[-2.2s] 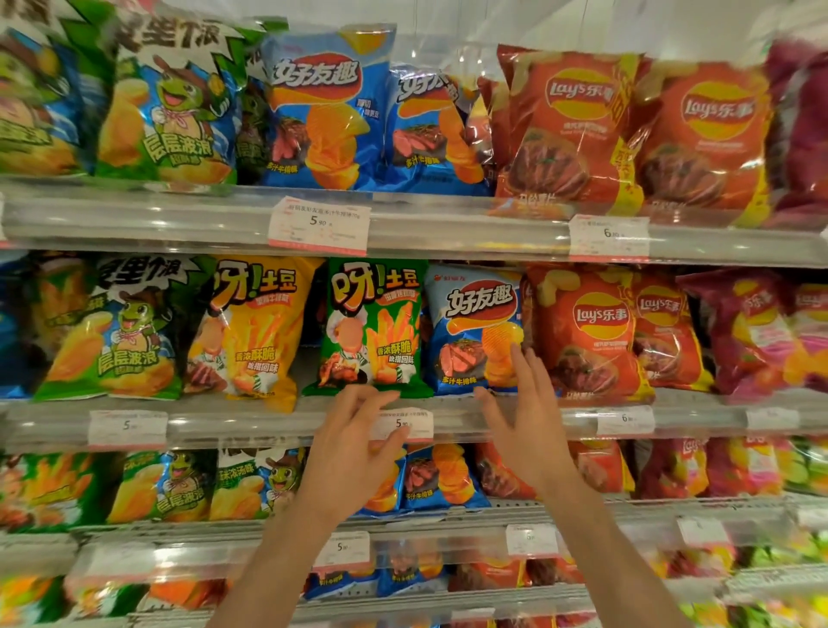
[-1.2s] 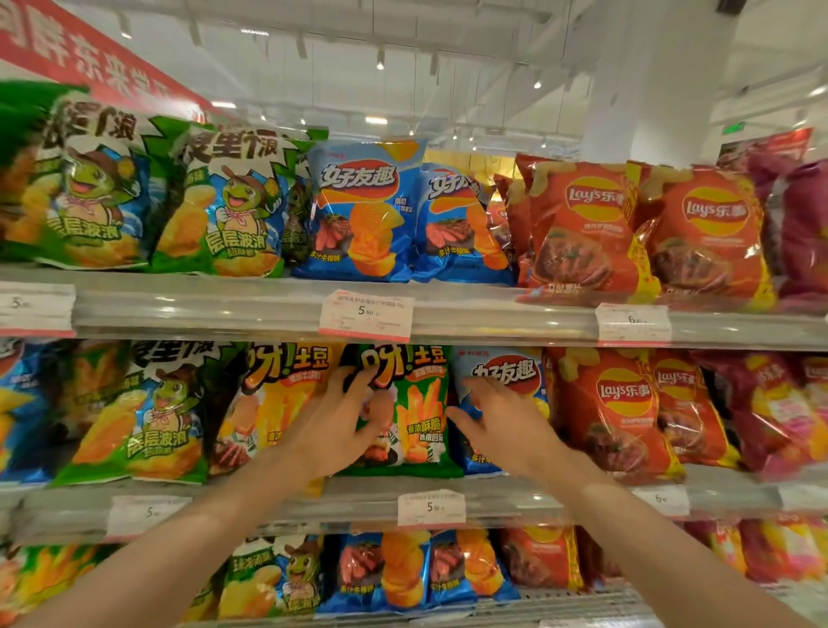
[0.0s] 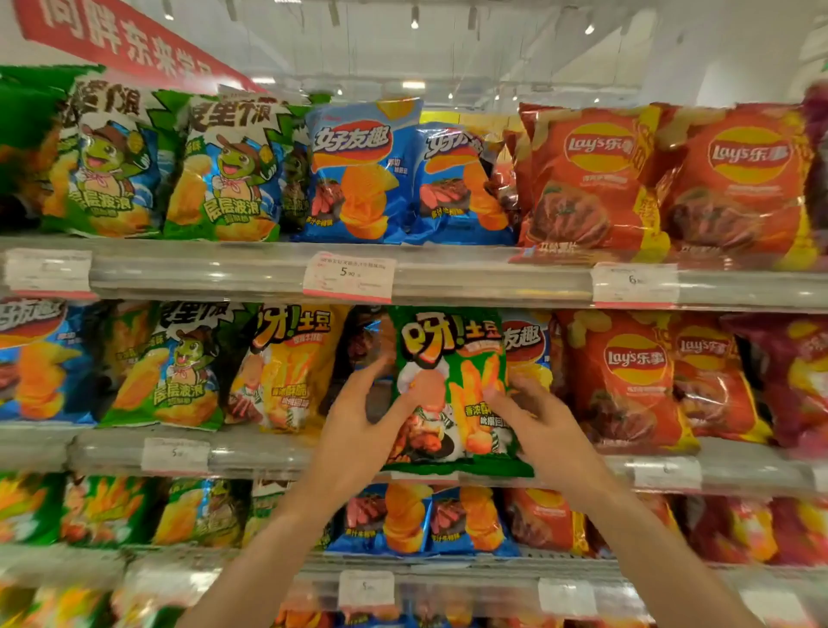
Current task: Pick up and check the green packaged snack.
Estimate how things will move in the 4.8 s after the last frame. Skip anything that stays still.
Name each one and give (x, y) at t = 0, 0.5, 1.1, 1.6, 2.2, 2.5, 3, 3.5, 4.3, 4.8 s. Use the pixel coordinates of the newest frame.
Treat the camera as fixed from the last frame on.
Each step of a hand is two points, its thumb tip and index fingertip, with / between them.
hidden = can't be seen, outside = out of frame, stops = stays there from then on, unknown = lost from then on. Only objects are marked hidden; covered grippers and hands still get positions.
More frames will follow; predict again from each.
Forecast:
green Ya! potato sticks bag: (453, 391) (445, 475) outside outside outside outside outside outside (59, 347) (56, 353)
blue Haoyouqu chips bag: (41, 363) (41, 363) (41, 363) (41, 363) (41, 363) (41, 363) (41, 363) (51, 347) (85, 416) (71, 426)
left hand: (417, 390)/(389, 349) (407, 497)/(387, 444) outside outside outside outside outside outside outside outside
right hand: (489, 386)/(486, 382) (485, 491)/(478, 474) outside/(144, 624) outside outside outside outside (9, 346)/(60, 344) (49, 420)/(109, 410) (41, 440)/(63, 439)

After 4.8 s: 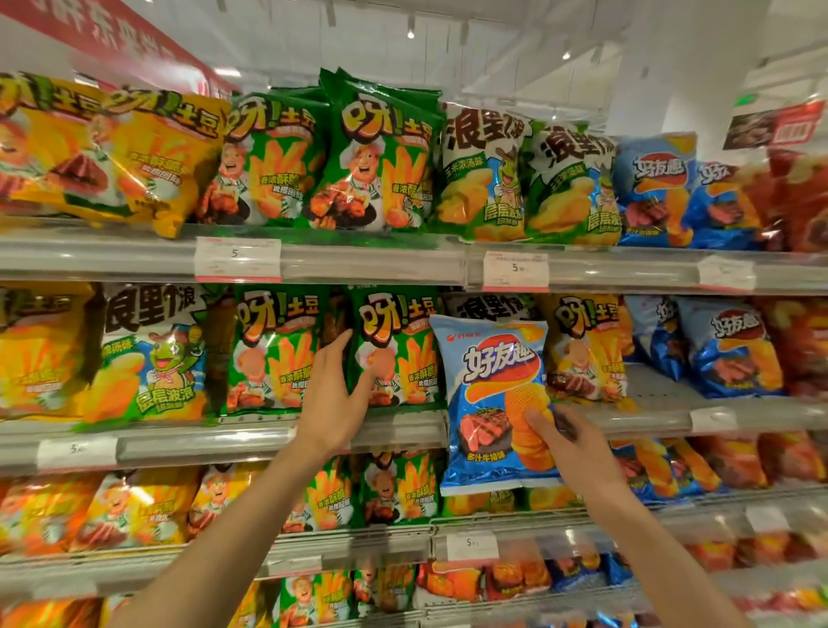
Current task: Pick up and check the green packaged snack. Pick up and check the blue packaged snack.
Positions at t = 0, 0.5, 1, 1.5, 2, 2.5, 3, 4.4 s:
blue Haoyouqu chips bag: (499, 403) (519, 450) (729, 456) (749, 384) (690, 344) (677, 345) (670, 348) (665, 345)
left hand: (375, 363)/(347, 330) (491, 471)/(475, 432) (710, 471)/(677, 431) (732, 395)/(705, 369) (691, 354)/(678, 314) (696, 367)/(652, 315) (682, 377)/(650, 322) (523, 458)/(502, 420)
right hand: (531, 410)/(530, 410) (549, 473)/(556, 469) (776, 483)/(749, 467) (785, 400)/(768, 398) (715, 337)/(706, 342) (734, 355)/(723, 345) (725, 379)/(716, 352) (675, 475)/(670, 454)

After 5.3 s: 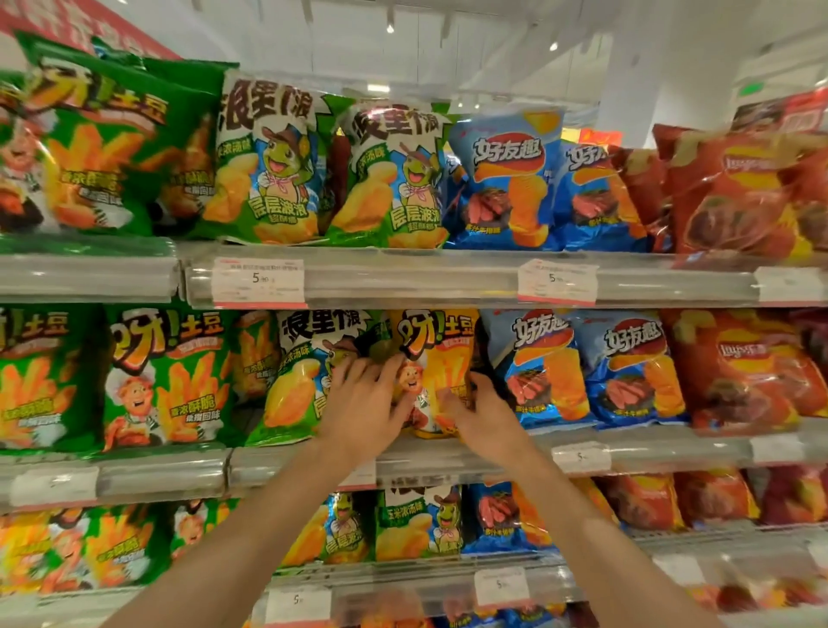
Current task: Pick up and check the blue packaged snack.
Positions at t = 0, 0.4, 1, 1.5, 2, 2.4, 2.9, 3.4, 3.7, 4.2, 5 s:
yellow Ya! potato sticks bag: (435, 369) (443, 360) (434, 407) (322, 494) outside outside outside outside outside outside outside
left hand: (412, 391)/(395, 366) (423, 371)/(407, 336) (420, 432)/(397, 390) (262, 548)/(253, 475) outside outside outside outside outside outside outside
right hand: (442, 389)/(460, 377) (472, 346)/(480, 340) (478, 437)/(483, 411) (349, 550)/(367, 509) outside outside outside outside outside outside outside

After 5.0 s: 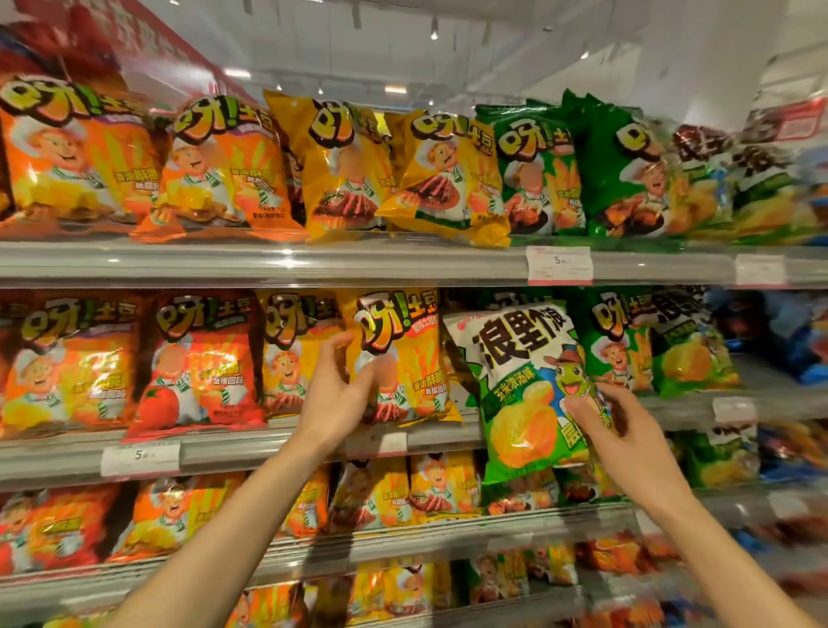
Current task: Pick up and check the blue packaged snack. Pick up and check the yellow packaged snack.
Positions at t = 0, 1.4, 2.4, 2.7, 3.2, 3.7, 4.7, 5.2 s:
green and white turtle chips bag: (530, 388) (548, 462) outside (812, 341) (757, 339) (759, 338) (751, 335) (751, 335)
left hand: (381, 357)/(355, 331) (546, 485)/(513, 433) outside/(800, 341) (816, 339)/(764, 311) (708, 322)/(663, 308) (706, 318)/(682, 290) (732, 362)/(707, 331) (776, 445)/(745, 414)
right hand: (572, 399)/(587, 380) (579, 504)/(591, 483) outside outside (789, 339)/(785, 317) (783, 343)/(789, 317) (803, 351)/(796, 321) outside/(824, 408)

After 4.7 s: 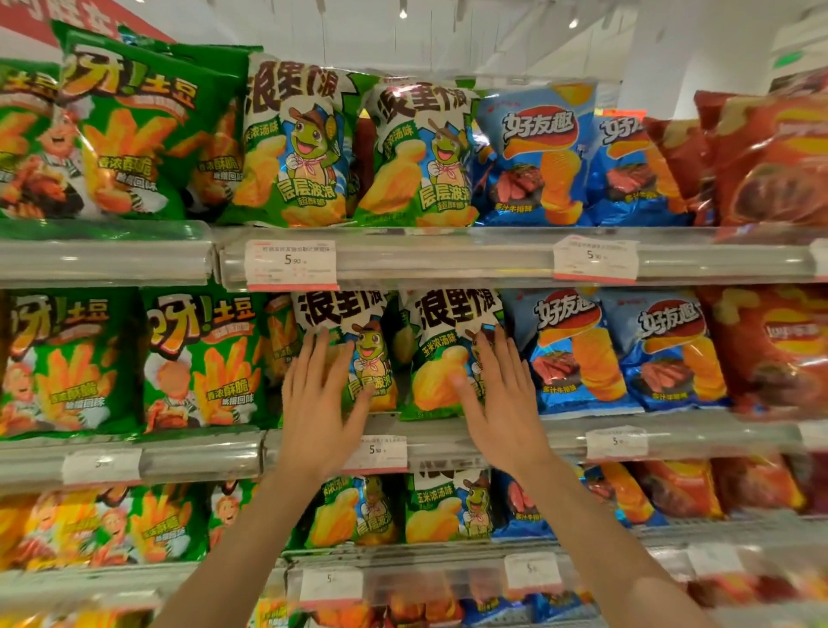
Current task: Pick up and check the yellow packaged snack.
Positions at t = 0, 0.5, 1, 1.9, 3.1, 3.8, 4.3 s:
left hand: (368, 388)/(350, 345) (368, 510)/(350, 462) (184, 624)/(172, 562) outside outside outside outside
right hand: (461, 375)/(483, 332) (487, 509)/(501, 455) (366, 600)/(396, 541) outside outside outside outside

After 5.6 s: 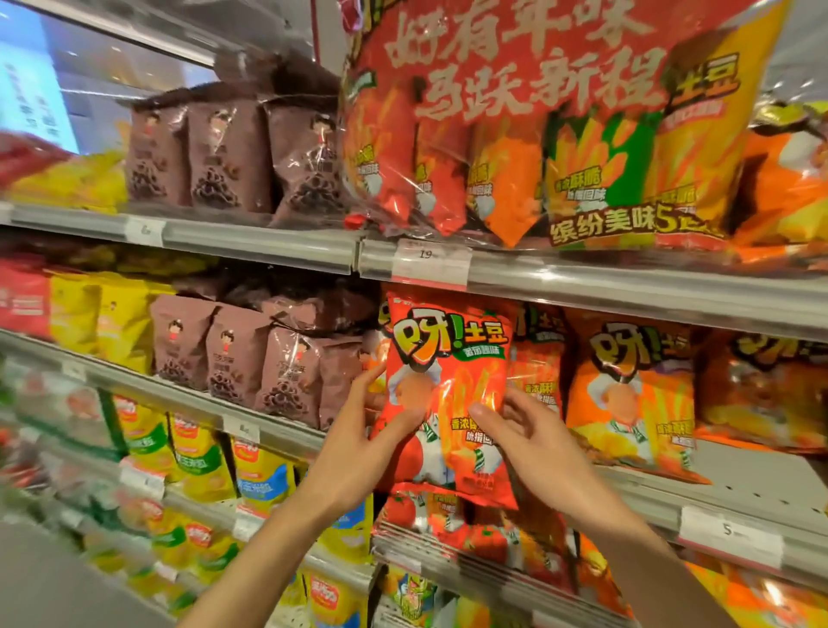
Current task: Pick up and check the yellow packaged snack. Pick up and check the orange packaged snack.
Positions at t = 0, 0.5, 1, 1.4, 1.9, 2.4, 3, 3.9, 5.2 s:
red Ya! tomato potato sticks bag: (446, 395) (320, 365) (279, 349) (268, 346) (322, 354) (398, 345) (402, 346) (400, 346) (469, 372)
orange Ya! potato sticks bag: (375, 352) (375, 352) (375, 352) (438, 354) (492, 387) (544, 404) (540, 403) (519, 408) (656, 465)
left hand: (422, 409)/(397, 357) (322, 380)/(317, 341) (296, 371)/(296, 334) (288, 360)/(288, 325) (333, 367)/(333, 333) (391, 334)/(381, 313) (395, 343)/(384, 321) (400, 379)/(394, 345) (682, 503)/(639, 433)
right hand: (475, 407)/(466, 395) (360, 385)/(373, 376) (413, 346)/(452, 349) (410, 347)/(445, 339) (508, 363)/(519, 348) (572, 403)/(592, 389) (573, 404)/(590, 393) (548, 419)/(572, 412) (748, 499)/(743, 473)

